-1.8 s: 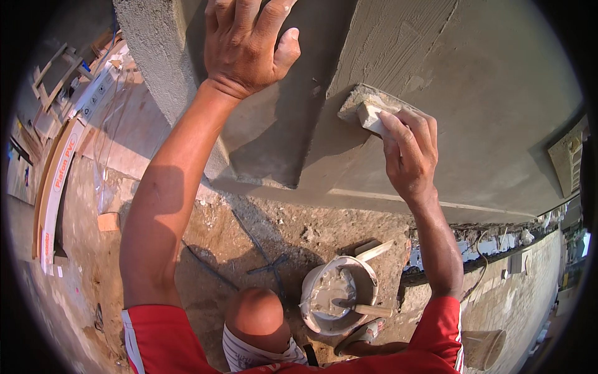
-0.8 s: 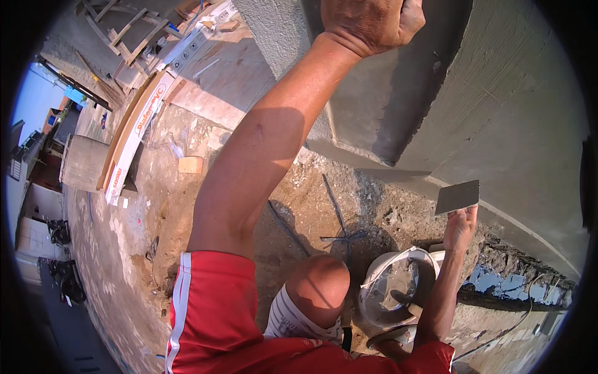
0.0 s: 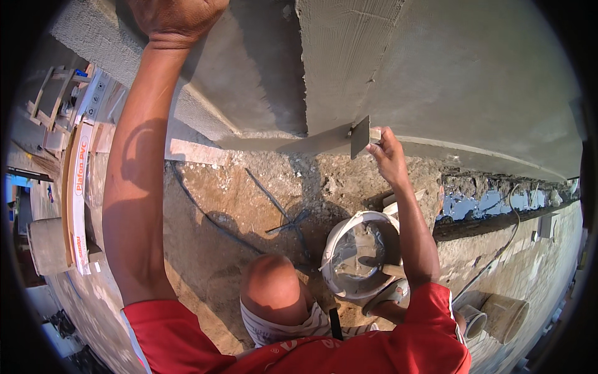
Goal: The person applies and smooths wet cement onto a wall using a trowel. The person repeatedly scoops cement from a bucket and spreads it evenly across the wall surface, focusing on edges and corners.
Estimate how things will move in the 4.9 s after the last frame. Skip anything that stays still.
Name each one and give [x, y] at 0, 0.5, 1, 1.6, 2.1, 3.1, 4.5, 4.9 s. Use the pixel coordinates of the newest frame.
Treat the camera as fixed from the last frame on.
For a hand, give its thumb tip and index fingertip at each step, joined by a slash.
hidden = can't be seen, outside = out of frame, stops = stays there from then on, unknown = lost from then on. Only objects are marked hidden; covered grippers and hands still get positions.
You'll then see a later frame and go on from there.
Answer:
small rectangular plastering trowel: [362, 137] [355, 134] [372, 108] [458, 88] [343, 160] [351, 144] [342, 156] [338, 155]
right hand: [366, 145]/[368, 134] [359, 143]/[362, 130] [379, 117]/[382, 98] [478, 104]/[472, 78] [351, 163]/[350, 151] [361, 148]/[362, 132] [349, 160]/[353, 149] [344, 160]/[348, 148]

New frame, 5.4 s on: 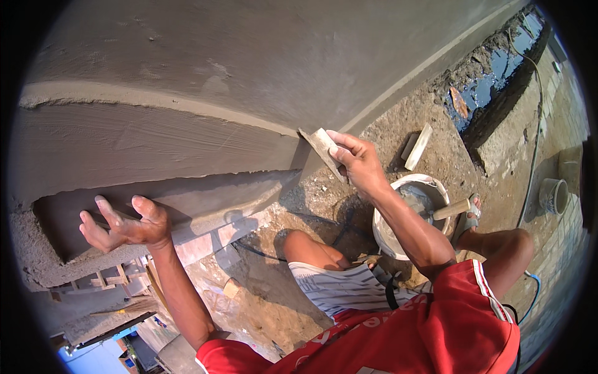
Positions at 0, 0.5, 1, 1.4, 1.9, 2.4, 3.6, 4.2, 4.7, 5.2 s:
small rectangular plastering trowel: [322, 152] [345, 150] [339, 157] [334, 151] [345, 104] [332, 164] [291, 181] [304, 154] [285, 159] [268, 189]
left hand: [132, 197]/[98, 194] [130, 199]/[96, 197] [134, 194]/[98, 192] [137, 190]/[104, 184] [139, 184]/[113, 175] [132, 190]/[101, 185] [130, 192]/[96, 188] [132, 195]/[99, 190] stops
right hand: [335, 149]/[328, 134] [353, 149]/[352, 135] [345, 155]/[343, 142] [341, 146]/[337, 131] [353, 116]/[354, 65] [332, 161]/[338, 159] [295, 177]/[305, 174] [298, 164]/[310, 162] [285, 166]/[299, 163] [269, 187]/[284, 180]

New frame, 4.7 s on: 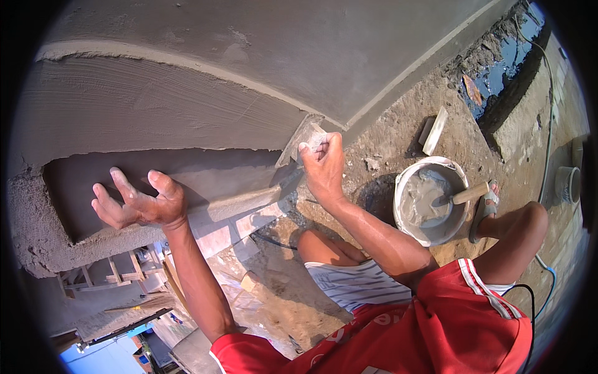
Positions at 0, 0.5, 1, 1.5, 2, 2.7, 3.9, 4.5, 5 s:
small rectangular plastering trowel: [303, 141] [286, 171] [290, 131] [268, 138] [284, 62] [380, 124] [364, 140] [359, 140] [360, 99]
right hand: [303, 149]/[317, 145] [288, 169]/[302, 162] [284, 149]/[304, 138] [273, 154]/[289, 140] [301, 65]/[288, 23] [382, 128]/[380, 117] [368, 137]/[363, 126] [362, 134]/[357, 124] [364, 98]/[357, 75]

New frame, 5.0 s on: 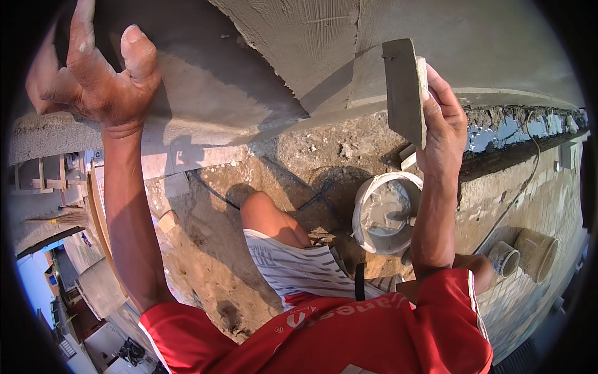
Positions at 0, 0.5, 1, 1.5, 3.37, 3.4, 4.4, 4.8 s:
small rectangular plastering trowel: [405, 92] [360, 123] [352, 122] [364, 107] [368, 82] [359, 80] [379, 18] [377, 98]
left hand: [122, 28]/[92, 8] [129, 27]/[84, 10] [133, 26]/[89, 7] [135, 27]/outside [140, 35]/[111, 3] stops
right hand: [412, 94]/[413, 69] [367, 122]/[367, 111] [359, 122]/[358, 111] [372, 104]/[369, 89] [365, 93]/[380, 82] [360, 90]/[376, 80] [393, 38]/outside [383, 101]/[390, 72]

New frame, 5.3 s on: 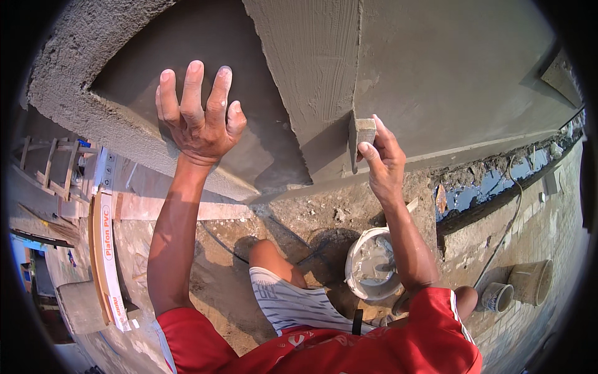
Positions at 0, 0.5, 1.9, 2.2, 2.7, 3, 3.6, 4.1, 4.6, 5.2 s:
small rectangular plastering trowel: [359, 137] [358, 72] [354, 196] [360, 191] [332, 196] [304, 191] [312, 194] [325, 180] [339, 203] [468, 196]
left hand: [232, 101]/[229, 71] [234, 99]/[234, 67] [226, 98]/[218, 68] [229, 91]/[217, 61] [227, 92]/[217, 61] [228, 92]/[216, 58] [227, 91]/[212, 58] [225, 91]/[215, 61] [222, 89]/[211, 61] [214, 159]/[215, 114]
right hand: [363, 144]/[371, 117] [379, 93]/[376, 72] [360, 198]/[357, 185] [364, 190]/[363, 182] [330, 196]/[335, 193] [305, 194]/[312, 191] [306, 196]/[313, 193] [318, 185]/[325, 183] [338, 208]/[340, 198] [473, 197]/[466, 190]

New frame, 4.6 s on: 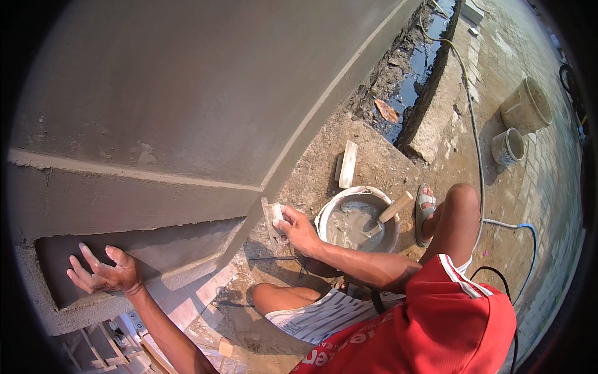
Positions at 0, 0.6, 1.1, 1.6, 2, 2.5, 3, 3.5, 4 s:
small rectangular plastering trowel: [271, 218] [372, 111] [548, 199] [520, 159] [499, 178] [489, 178] [479, 291] [390, 338] [483, 323]
left hand: [103, 247]/[82, 241] [147, 281]/[117, 259] outside outside/[292, 368] outside outside/[190, 369] unknown
right hand: [273, 223]/[270, 212] [377, 107]/[366, 107] [546, 197]/[549, 205] [530, 156]/[518, 147] [511, 170]/[494, 154] [499, 171]/[483, 161] [497, 284]/[485, 267] [408, 338]/[405, 324] [488, 317]/[486, 311]

